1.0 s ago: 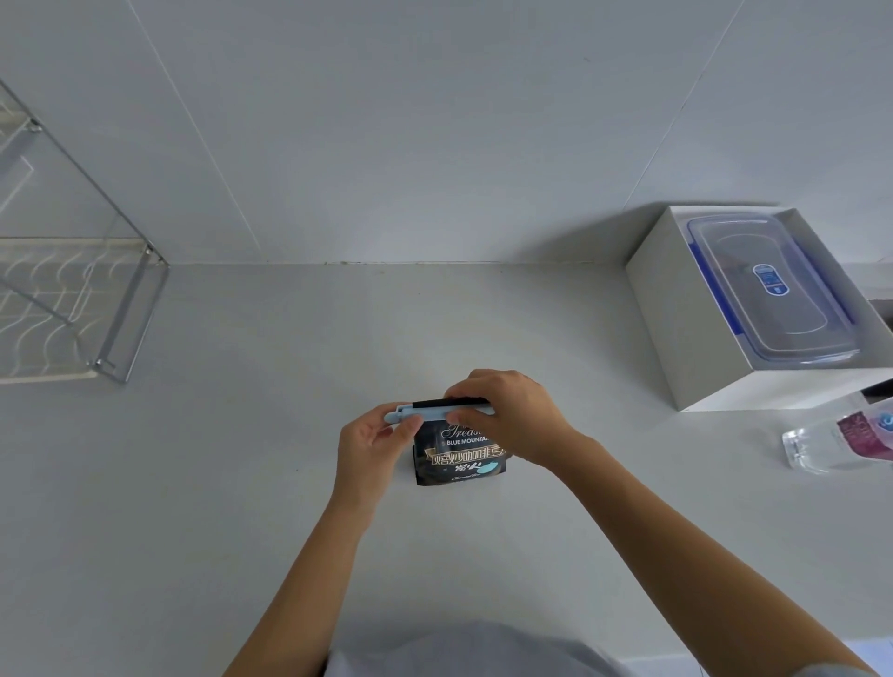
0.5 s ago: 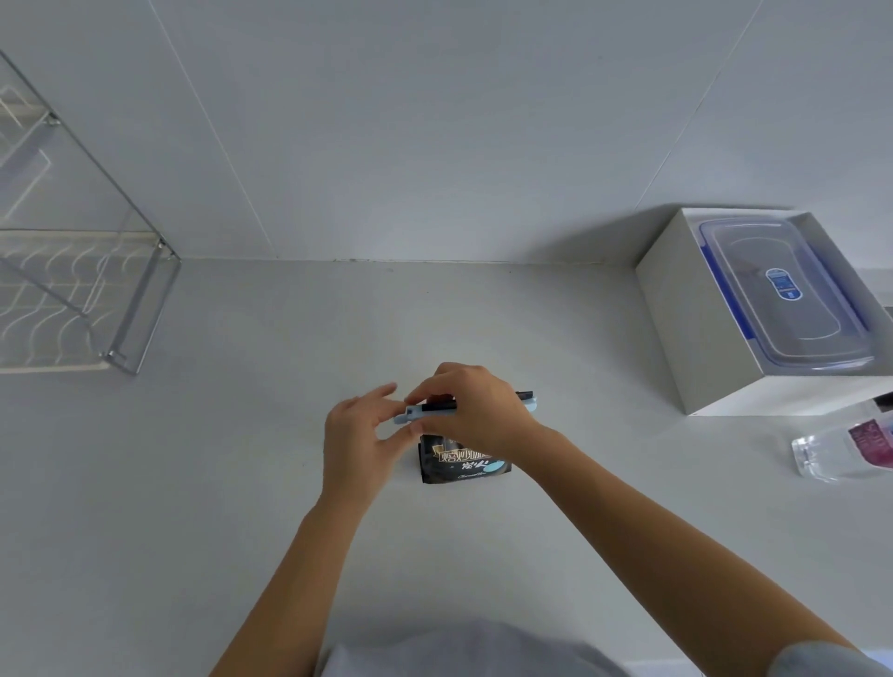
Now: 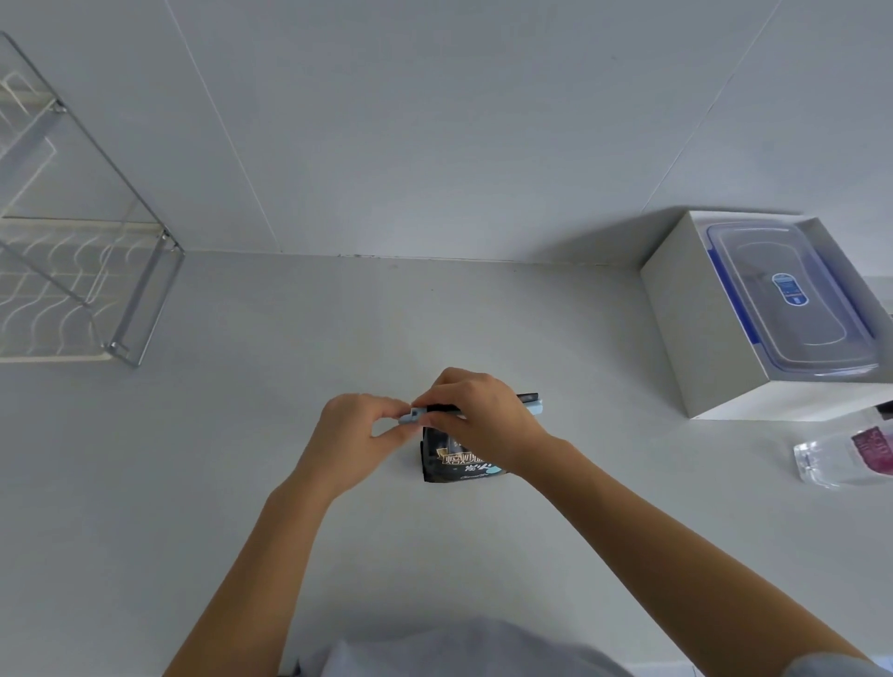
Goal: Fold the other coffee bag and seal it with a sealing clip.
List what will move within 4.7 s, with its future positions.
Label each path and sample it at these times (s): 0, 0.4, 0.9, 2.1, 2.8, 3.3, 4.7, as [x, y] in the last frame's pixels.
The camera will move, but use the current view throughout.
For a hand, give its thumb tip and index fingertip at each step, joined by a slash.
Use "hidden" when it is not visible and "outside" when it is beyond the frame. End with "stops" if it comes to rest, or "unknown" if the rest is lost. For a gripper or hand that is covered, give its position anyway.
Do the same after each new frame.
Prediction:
black coffee bag: [465, 449] [465, 452] [463, 453] [470, 448] [468, 448] [468, 459] [501, 470]
light blue sealing clip: [467, 412] [469, 417] [469, 422] hidden hidden hidden [515, 434]
left hand: [424, 417]/[428, 412] [426, 419]/[422, 426] [405, 423]/[413, 442] [439, 403]/[452, 403] [434, 410]/[443, 412] [424, 422]/[444, 415] [510, 415]/[494, 429]
right hand: [415, 411]/[411, 407] [410, 425]/[415, 417] [407, 428]/[419, 421] [442, 411]/[449, 411] [432, 418]/[437, 408] [433, 425]/[434, 429] [535, 414]/[516, 418]

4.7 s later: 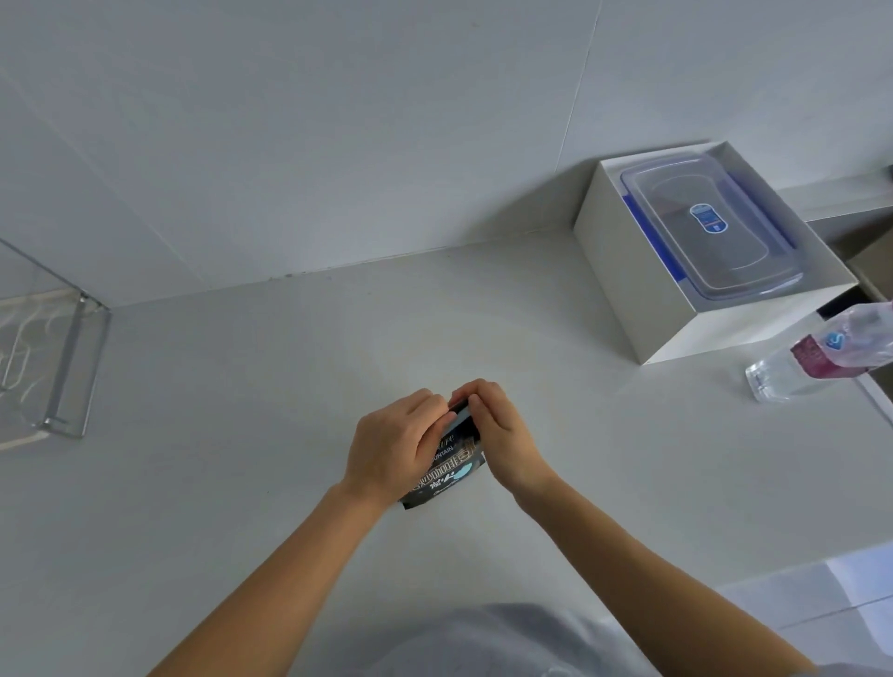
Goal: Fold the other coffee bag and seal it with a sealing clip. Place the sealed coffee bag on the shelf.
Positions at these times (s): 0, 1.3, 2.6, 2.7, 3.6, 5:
black coffee bag: [445, 462] [444, 454] [430, 461] [434, 462] [399, 451] outside
light blue sealing clip: [453, 423] [449, 423] hidden hidden [387, 407] outside
left hand: [443, 406]/[432, 422] [464, 417]/[442, 411] [421, 439]/[421, 423] [428, 436]/[426, 420] [375, 441]/[382, 427] outside
right hand: [472, 399]/[451, 407] [475, 378]/[459, 406] [430, 421]/[436, 421] [439, 420]/[443, 420] [436, 415]/[435, 426] outside

